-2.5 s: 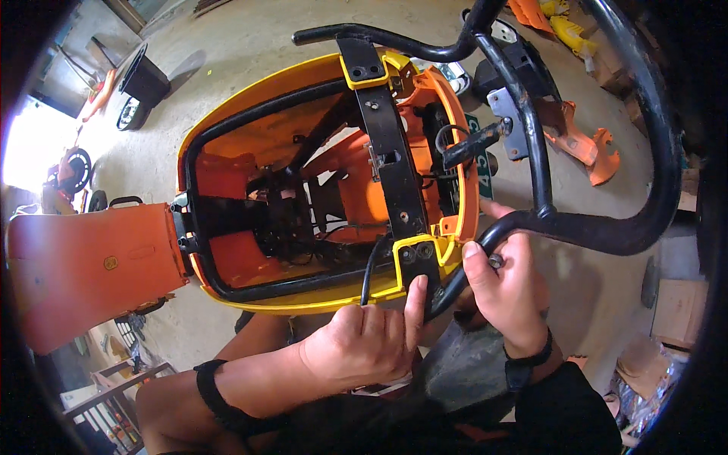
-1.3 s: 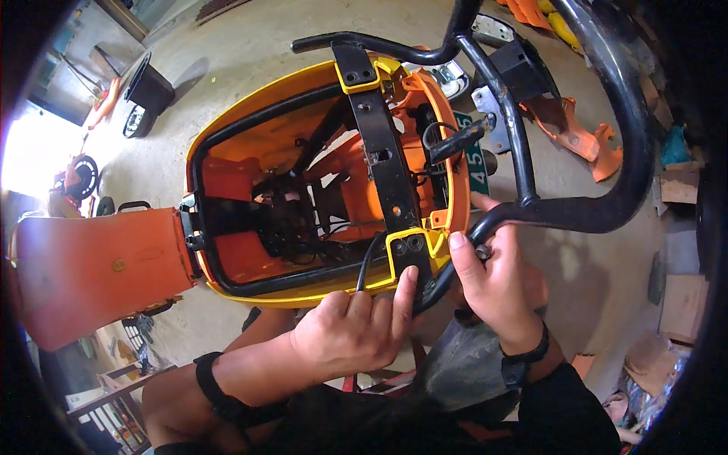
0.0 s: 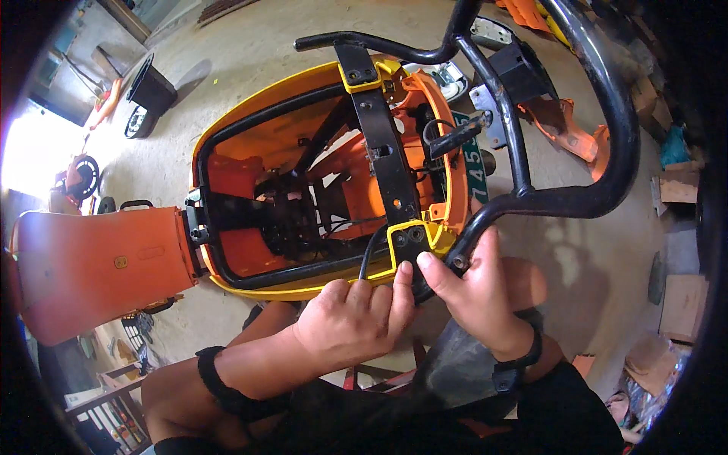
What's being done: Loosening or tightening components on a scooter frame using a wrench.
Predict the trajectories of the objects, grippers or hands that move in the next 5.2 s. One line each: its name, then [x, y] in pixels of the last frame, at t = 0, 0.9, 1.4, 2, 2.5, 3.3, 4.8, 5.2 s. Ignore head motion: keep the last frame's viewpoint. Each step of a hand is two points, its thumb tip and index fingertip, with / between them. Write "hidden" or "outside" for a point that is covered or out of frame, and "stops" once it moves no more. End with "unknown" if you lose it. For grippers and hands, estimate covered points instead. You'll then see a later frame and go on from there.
dark metal wrench: [460, 263] [423, 374] [403, 357] [406, 380] [454, 360] [494, 261] [432, 253] [450, 251]
small metal bolt: hidden hidden hidden hidden hidden [449, 232] hidden [416, 233]
black tubular rear rack: [513, 131] [509, 123] [500, 126] [510, 134] [508, 127] [507, 122] [503, 104] [507, 107]
left hand: [400, 304]/[399, 265] [379, 308]/[401, 260] [374, 311]/[402, 247] [365, 344]/[393, 272] [441, 389]/[410, 281] [388, 307]/[406, 258] [386, 310]/[408, 260] [392, 307]/[411, 261]
right hand: [423, 258]/[454, 209] [405, 359]/[398, 340] [389, 339]/[388, 321] [384, 360]/[377, 341] [411, 371]/[415, 342] [454, 247]/[468, 220] [435, 241]/[428, 234] [442, 240]/[430, 224]

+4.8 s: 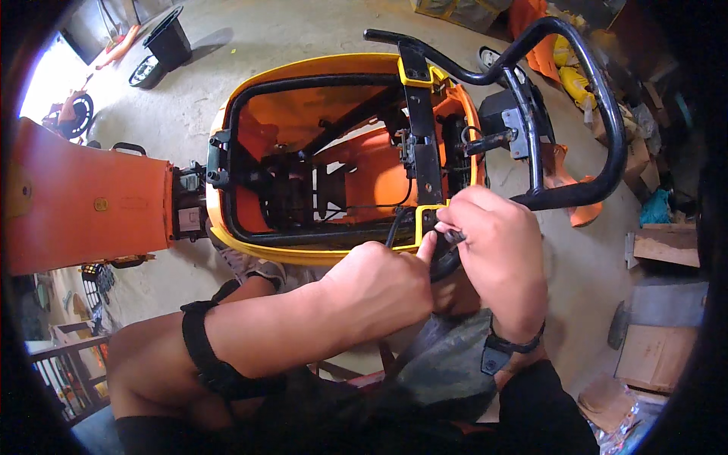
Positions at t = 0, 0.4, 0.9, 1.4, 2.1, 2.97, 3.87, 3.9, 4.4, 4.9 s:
dark metal wrench: [454, 237] [469, 238] [461, 229] [466, 241] [456, 238] [466, 249] [510, 288] [508, 299] [469, 326] [501, 256]
left hand: [399, 286]/[426, 243] [403, 285]/[427, 246] [399, 284]/[429, 244] [395, 282]/[429, 244] [396, 282]/[430, 244] [400, 283]/[431, 242] [425, 295]/[432, 232] [431, 297]/[432, 232] [448, 297]/[443, 299] [409, 293]/[427, 240]
right hand: [459, 226]/[454, 220] [462, 228]/[456, 212] [445, 224]/[463, 218] [456, 229]/[460, 221] [453, 232]/[452, 213] [448, 236]/[454, 209] [470, 255]/[479, 234] [466, 267]/[478, 245] [425, 319]/[441, 286] [473, 229]/[481, 206]

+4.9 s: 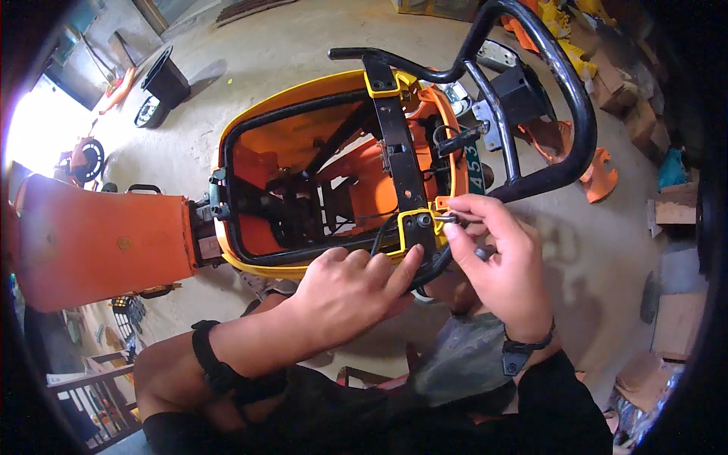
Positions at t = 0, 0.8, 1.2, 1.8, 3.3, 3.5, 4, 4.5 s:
dark metal wrench: [483, 253] [437, 243] [428, 250] [443, 229] [432, 244] [432, 221] [432, 226] [433, 238]
small metal bolt: [449, 218] [412, 225] [412, 224] [411, 222] hidden [409, 221] [413, 222] hidden
left hand: [402, 298]/[410, 245] [393, 282]/[411, 245] [399, 285]/[399, 267] [392, 283]/[410, 242] [394, 280]/[409, 242] [391, 283]/[406, 244] stops
right hand: [451, 229]/[455, 205] [442, 230]/[420, 213] [425, 236]/[421, 226] [422, 230]/[424, 211] [422, 234]/[415, 213] [429, 225]/[419, 204] [416, 229]/[427, 214] [423, 231]/[420, 215]

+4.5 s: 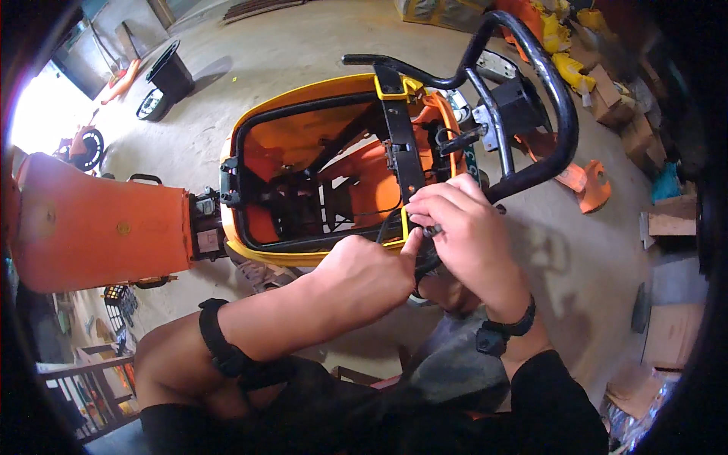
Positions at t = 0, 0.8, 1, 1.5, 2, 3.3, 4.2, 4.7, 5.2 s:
dark metal wrench: [432, 231] [421, 231] [419, 220] hidden hidden [447, 225] [458, 222] [470, 318] [348, 433]
left hand: [392, 279]/[408, 233] [390, 281]/[403, 231] [392, 285]/[402, 233] [390, 283]/[400, 230] [385, 282]/[394, 230] [473, 337]/[437, 323] [505, 376]/[471, 359] [160, 51]/[275, 44] [98, 162]/[116, 154]
right hand: [424, 225]/[421, 209] [418, 226]/[414, 209] [413, 225]/[416, 206] [406, 222]/[409, 204] [401, 217]/[412, 206] [483, 140]/[480, 175] [527, 155]/[524, 194] [531, 191]/[512, 228] [306, 449]/[330, 372]

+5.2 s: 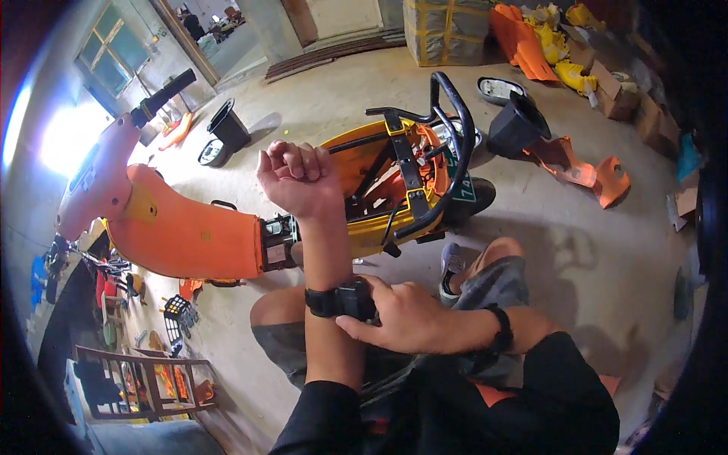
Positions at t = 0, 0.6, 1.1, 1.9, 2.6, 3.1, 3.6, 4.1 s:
dark metal wrench: [372, 321] [410, 262] [439, 212] [452, 208] [442, 214] [437, 217] [439, 213] [434, 219]
left hand: [258, 152]/[278, 147] [324, 138]/[335, 145] [418, 211]/[420, 239] [411, 188]/[410, 211] [404, 199]/[411, 195] [405, 199]/[409, 196] [410, 197]/[409, 197] [413, 198]/[408, 203]
right hand: [341, 323]/[364, 277] [375, 307]/[379, 277] [476, 166]/[461, 171] [440, 213]/[430, 208] [446, 211]/[434, 217] [430, 222]/[428, 212] [442, 210]/[432, 213] [433, 240]/[432, 223]

